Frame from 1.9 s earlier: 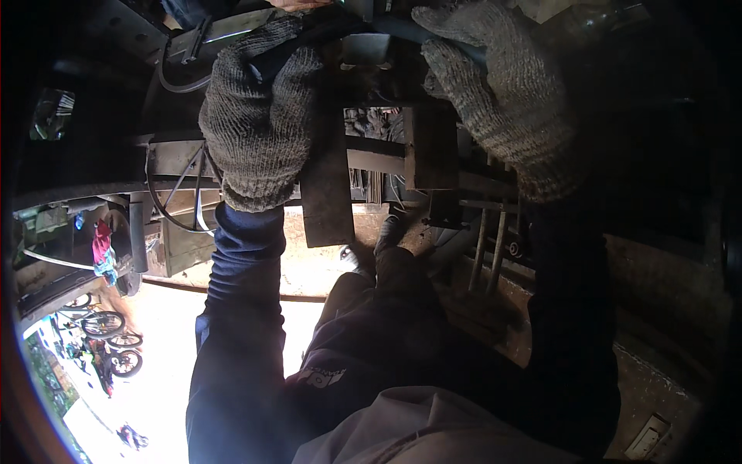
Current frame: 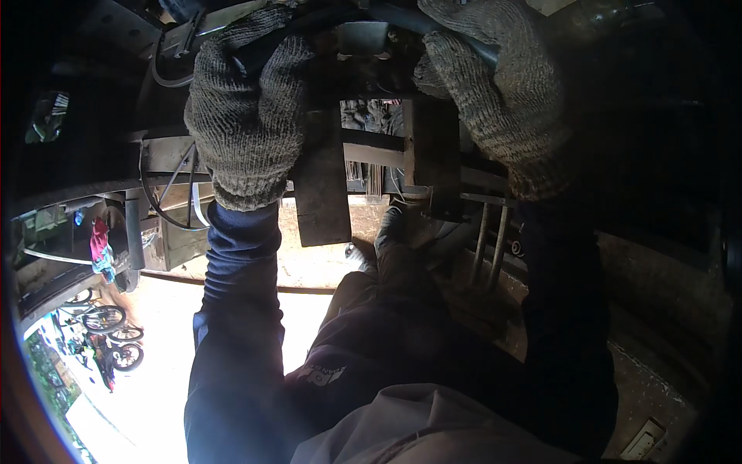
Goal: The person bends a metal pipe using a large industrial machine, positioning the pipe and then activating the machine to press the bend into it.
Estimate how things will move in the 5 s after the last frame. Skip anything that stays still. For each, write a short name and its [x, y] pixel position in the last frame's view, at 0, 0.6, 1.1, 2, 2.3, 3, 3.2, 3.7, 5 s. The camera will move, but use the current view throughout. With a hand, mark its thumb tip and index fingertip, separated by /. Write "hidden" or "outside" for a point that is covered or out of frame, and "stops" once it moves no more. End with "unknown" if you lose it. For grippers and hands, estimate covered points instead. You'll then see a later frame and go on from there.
left hand: [293, 52]/[266, 22] [287, 56]/[258, 25] [293, 52]/[268, 21] [290, 50]/[264, 25] [288, 55]/[262, 27] [294, 52]/[267, 26] [289, 51]/[264, 28] [304, 50]/[261, 27] [311, 43]/[288, 19]

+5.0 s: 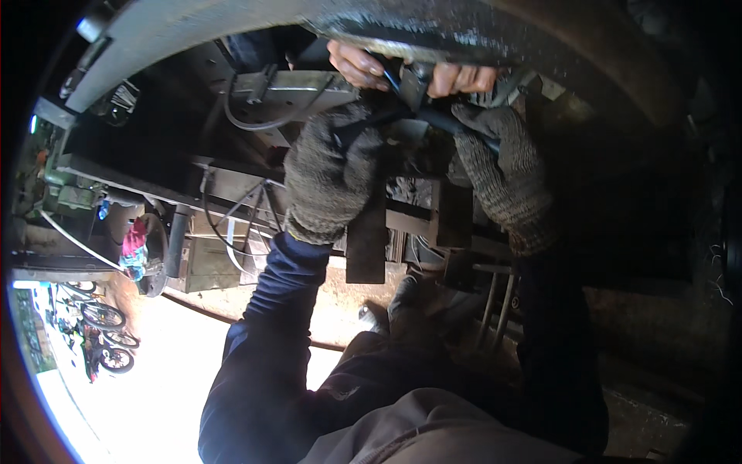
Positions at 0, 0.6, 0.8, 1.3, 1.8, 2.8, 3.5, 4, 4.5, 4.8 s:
left hand: [374, 134]/[358, 110] [374, 134]/[360, 110] [364, 134]/[348, 114] [358, 133]/[335, 110] [360, 133]/[329, 110] [358, 132]/[341, 107] [357, 134]/[343, 108] [356, 129]/[338, 102] [362, 135]/[345, 108] [360, 132]/[345, 107]
right hand: [460, 140]/[458, 111] [453, 140]/[456, 111] [449, 140]/[453, 114] [457, 133]/[460, 97] [454, 133]/[457, 94] [449, 131]/[454, 98] [456, 132]/[463, 100] [459, 133]/[465, 100] [455, 130]/[463, 97] [456, 128]/[467, 92]

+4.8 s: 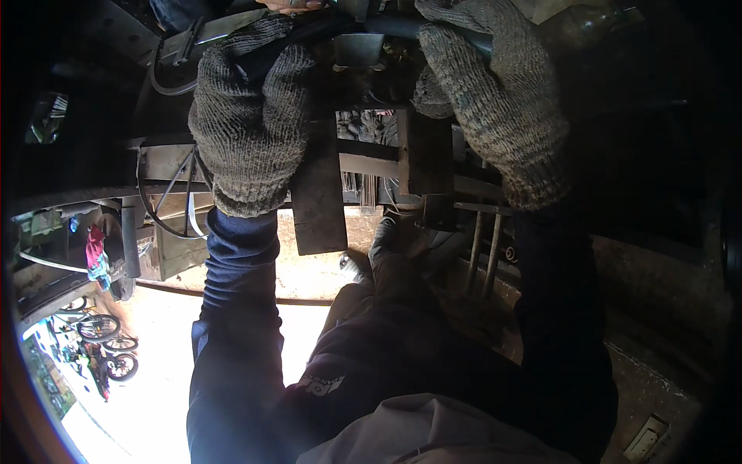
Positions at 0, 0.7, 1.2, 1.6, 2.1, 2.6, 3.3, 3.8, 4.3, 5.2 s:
left hand: [290, 59]/[267, 32] [284, 64]/[266, 35] [299, 60]/[266, 37] [299, 65]/[253, 35] [295, 66]/[252, 42] [301, 65]/[255, 39] [292, 63]/[269, 39] [294, 63]/[265, 41] [284, 62]/[262, 41] [292, 61]/[270, 37]

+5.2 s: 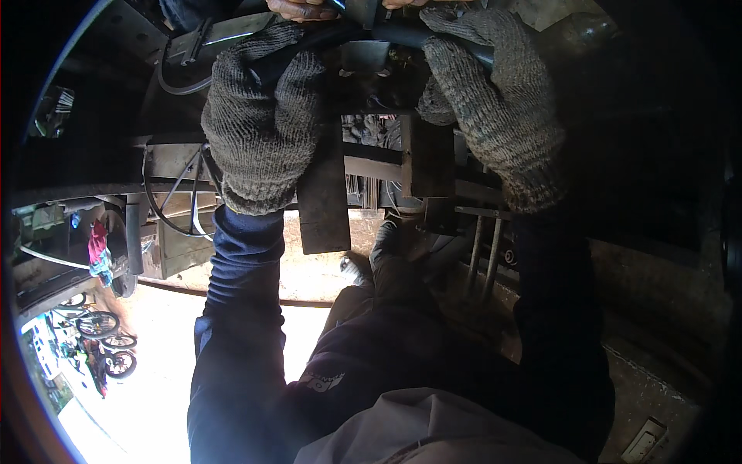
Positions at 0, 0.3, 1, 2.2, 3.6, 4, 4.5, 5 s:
left hand: [304, 64]/[283, 40] [304, 64]/[280, 43] [313, 75]/[251, 46] [304, 63]/[284, 38] [305, 62]/[277, 39] [302, 62]/[277, 44] [299, 63]/[281, 45] [299, 60]/[283, 37]

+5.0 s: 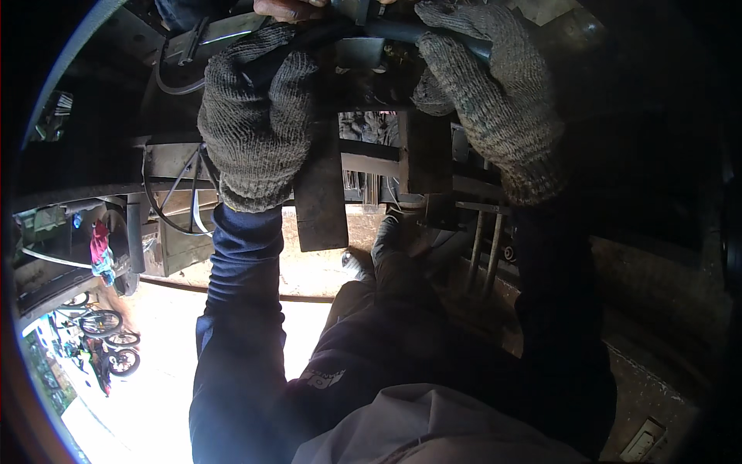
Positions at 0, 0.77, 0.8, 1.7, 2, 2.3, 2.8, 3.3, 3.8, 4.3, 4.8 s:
left hand: [292, 60]/[275, 37] [291, 66]/[270, 43] [288, 64]/[274, 41] [309, 66]/[271, 45] [293, 66]/[280, 41] [291, 67]/[282, 44] [295, 62]/[277, 40] [313, 70]/[271, 42] [313, 69]/[266, 43] [290, 65]/[275, 44] [293, 67]/[274, 43]
right hand: [428, 46]/[439, 6] [439, 43]/[439, 6] [439, 45]/[441, 5] [435, 47]/[435, 5] [429, 48]/[429, 4] [436, 43]/[432, 1] [430, 47]/[429, 7] [422, 39]/outside [423, 43]/outside [421, 44]/[422, 4] [417, 48]/[419, 7]

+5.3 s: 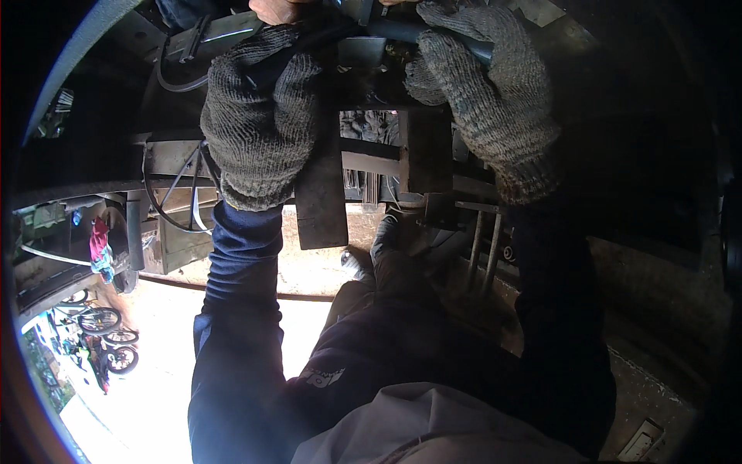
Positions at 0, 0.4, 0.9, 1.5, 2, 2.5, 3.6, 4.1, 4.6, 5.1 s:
left hand: [295, 65]/[282, 40] [312, 67]/[279, 42] [308, 69]/[274, 44] [302, 63]/[284, 41] [313, 64]/[280, 39] [295, 66]/[277, 43] [299, 54]/[271, 31] [313, 45]/[286, 13] [322, 38]/outside [331, 40]/outside
right hand: [427, 51]/[428, 19] [426, 48]/[430, 9] [421, 42]/[428, 7] [426, 46]/[434, 9] [426, 46]/[430, 8] [437, 43]/[445, 11] [429, 32]/[435, 11] [429, 34]/outside [424, 29]/outside [419, 31]/outside

